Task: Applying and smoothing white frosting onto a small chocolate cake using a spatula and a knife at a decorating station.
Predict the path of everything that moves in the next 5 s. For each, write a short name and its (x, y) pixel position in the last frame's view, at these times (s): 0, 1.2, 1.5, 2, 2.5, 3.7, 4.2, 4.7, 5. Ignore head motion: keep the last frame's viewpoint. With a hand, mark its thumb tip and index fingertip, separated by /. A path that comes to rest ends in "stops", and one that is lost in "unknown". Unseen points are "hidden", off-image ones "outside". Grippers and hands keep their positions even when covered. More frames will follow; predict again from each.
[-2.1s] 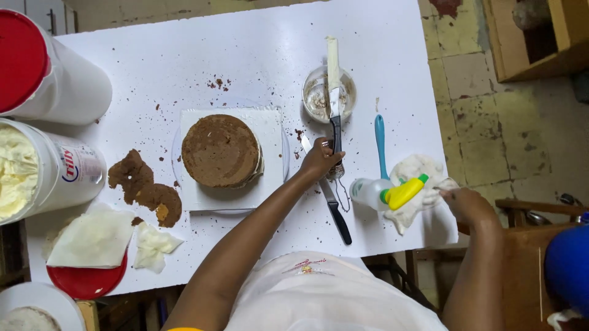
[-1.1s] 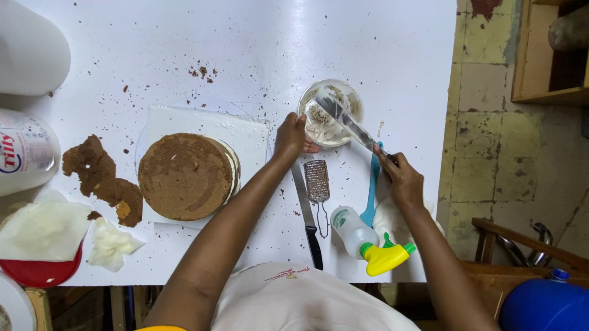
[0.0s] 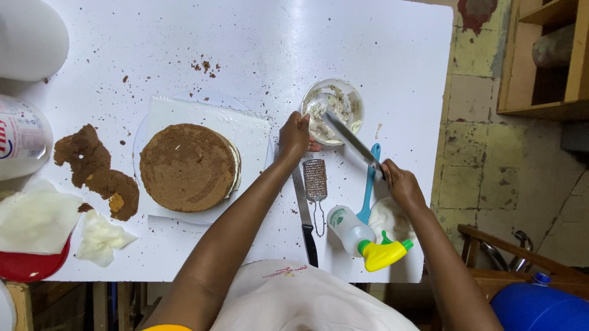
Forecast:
black-handled icing spatula: (355, 143) (393, 180) stops
chocolate cake on square white board: (193, 165) (190, 169) (202, 162) (206, 159) (211, 155) (207, 159) (220, 150) (233, 144) (217, 151)
round white turntable: (204, 161) (204, 161) (204, 161) (204, 161) (204, 161) (204, 161) (214, 153) (228, 147) (216, 152)
left hand: (306, 115)/(307, 126) (181, 215)/(116, 156) (183, 213)/(137, 151) (191, 209)/(147, 152) (184, 208)/(153, 153) (178, 203)/(146, 152) (158, 212)/(156, 195) (161, 193)/(171, 192) (186, 217)/(197, 214)
right hand: (383, 166)/(384, 173) (288, 219)/(288, 197) (229, 208)/(242, 178) (219, 206)/(237, 177) (223, 208)/(241, 180) (228, 214)/(247, 181) (248, 229)/(241, 210) (307, 221)/(313, 210) (387, 248)/(389, 244)

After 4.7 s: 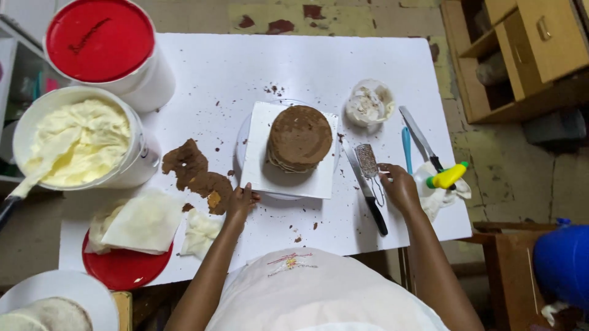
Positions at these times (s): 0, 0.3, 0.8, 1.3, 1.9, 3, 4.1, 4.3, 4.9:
black-handled icing spatula: (425, 147) (425, 147) (425, 143) (358, 62) (276, 112) (275, 123) (384, 105) (379, 103) (378, 105)
chocolate cake on square white board: (297, 142) (289, 145) (292, 145) (312, 136) (306, 146) (300, 136) (290, 139) (286, 137) (293, 133)
round white turntable: (288, 150) (284, 151) (284, 153) (298, 144) (294, 149) (295, 148) (290, 147) (291, 147) (300, 143)
left hand: (249, 184)/(251, 188) (277, 195)/(280, 199) (302, 198)/(293, 197) (300, 188)/(299, 191) (255, 170)/(259, 177) (246, 170)/(265, 177) (236, 180)/(239, 176) (245, 178)/(236, 173) (291, 137)/(266, 121)
right hand: (380, 174)/(380, 167) (437, 206)/(436, 205) (432, 164)/(435, 148) (389, 70)/(374, 58) (275, 120)/(287, 132) (279, 138)/(284, 136) (386, 135)/(393, 116) (378, 128)/(389, 109) (325, 158)/(327, 134)

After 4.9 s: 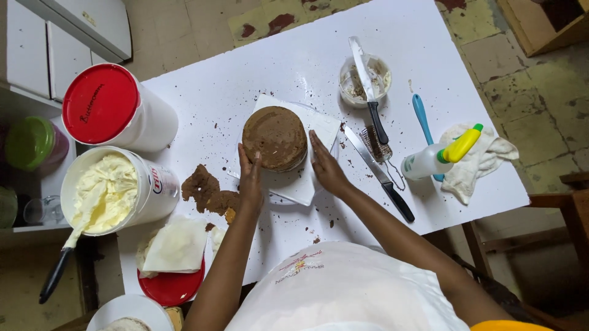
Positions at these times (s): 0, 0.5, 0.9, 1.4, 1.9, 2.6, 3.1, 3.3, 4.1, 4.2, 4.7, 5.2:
white cloth: (474, 162) (474, 162) (474, 162) (474, 162) (474, 162) (474, 162) (474, 162) (474, 162) (474, 162) (476, 151) (499, 203) (492, 198)
left hand: (259, 154)/(239, 142) (269, 150)/(243, 138) (265, 141)/(239, 128) (263, 122)/(254, 121) (276, 142)/(249, 133) (282, 142)/(253, 143) (235, 161)/(232, 166) (252, 181)/(238, 185) (235, 188)/(226, 185) (226, 184)/(214, 171) (477, 180)/(482, 175) (450, 194)/(445, 193)
right hand: (314, 160)/(310, 135) (304, 176)/(309, 134) (318, 165)/(323, 131) (323, 165)/(324, 140) (317, 176)/(314, 154) (323, 158)/(319, 159) (350, 113)/(355, 94) (353, 106)/(355, 95) (458, 182)/(483, 179) (451, 177)/(478, 162) (490, 217)/(549, 177) (534, 183)/(525, 177)

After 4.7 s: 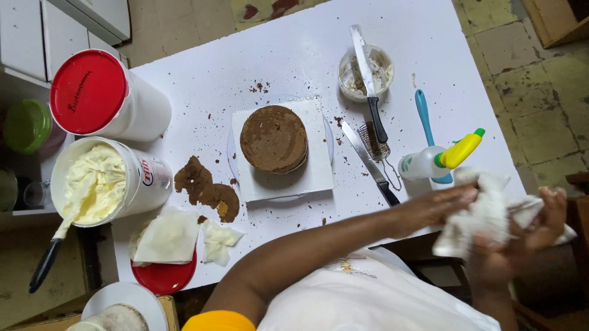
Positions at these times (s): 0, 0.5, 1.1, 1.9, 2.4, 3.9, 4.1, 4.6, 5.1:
white cloth: (492, 216) (491, 206) (490, 187) (489, 169) stops
small metal hand grater: (375, 144) (375, 144) (383, 143) (369, 178) (381, 169) (341, 171) (339, 173) (352, 158) (312, 135)
left hand: (468, 196)/(477, 186) (443, 203)/(438, 201) (304, 216)/(306, 214) (279, 222)/(285, 218) (269, 216)/(274, 213) (348, 184)/(327, 142) (346, 210)/(326, 140) (310, 143)/(314, 120) (309, 143)/(306, 108)
right hand: (479, 236)/(545, 196) (531, 197)/(523, 189) (395, 161)/(394, 156) (379, 203)/(377, 212) (391, 200)/(387, 207) (365, 200)/(341, 214) (360, 200)/(360, 202) (362, 194)/(350, 201) (319, 167)/(317, 153)

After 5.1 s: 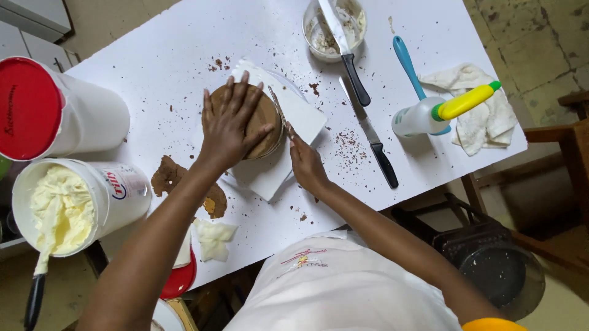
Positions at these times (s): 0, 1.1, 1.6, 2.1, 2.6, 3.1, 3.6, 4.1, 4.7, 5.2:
chocolate cake on square white board: (248, 124) (238, 121) (234, 124) (238, 129) (238, 132) (241, 133) (247, 128) (246, 125) (243, 122) (240, 122)
small metal hand grater: (279, 112) (269, 102) (268, 108) (261, 104) (273, 122) (273, 115) (275, 106) (276, 104) (276, 109) (272, 112)
left hand: (274, 123)/(263, 83) (256, 95)/(214, 72) (248, 154)/(250, 106) (246, 167)/(247, 111) (279, 154)/(234, 107) (260, 127)/(245, 92) (280, 126)/(263, 87) (261, 102)/(227, 80) (246, 96)/(212, 76) (259, 94)/(228, 68)
right hand: (291, 148)/(288, 131) (284, 138)/(282, 126) (281, 146)/(277, 137) (281, 139)/(275, 126) (289, 157)/(285, 143) (286, 158)/(283, 145) (292, 150)/(289, 135) (293, 146)/(287, 131) (291, 147)/(285, 134) (287, 148)/(282, 158)

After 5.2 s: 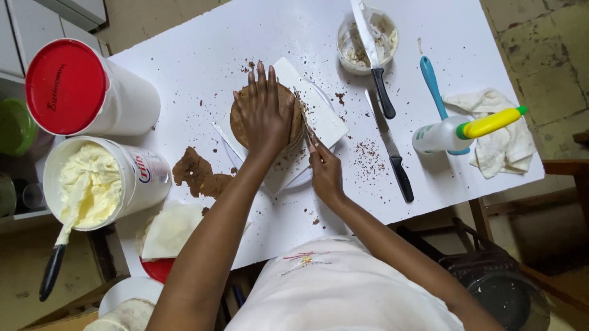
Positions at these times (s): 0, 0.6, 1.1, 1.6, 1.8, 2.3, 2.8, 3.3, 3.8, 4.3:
chocolate cake on square white board: (270, 120) (268, 119) (268, 129) (269, 134) (272, 132) (275, 129) (276, 127) (273, 123) (268, 121) (265, 124)
small metal hand grater: (302, 114) (300, 114) (299, 118) (300, 121) (302, 129) (308, 125) (310, 126) (308, 115) (305, 125) (298, 117)
left hand: (293, 96)/(268, 68) (291, 96)/(272, 67) (292, 114)/(277, 82) (301, 127)/(287, 90) (298, 122)/(284, 89) (305, 120)/(295, 86) (308, 108)/(296, 76) (304, 97)/(272, 65) (298, 103)/(273, 72) (296, 109)/(278, 74)
right hand: (311, 150)/(305, 159) (307, 155)/(299, 148) (312, 154)/(306, 148) (313, 158)/(310, 149) (314, 163)/(311, 155) (318, 157)/(311, 154) (316, 160)/(316, 150) (316, 135)/(313, 125) (308, 151)/(302, 145) (307, 142)/(301, 138)

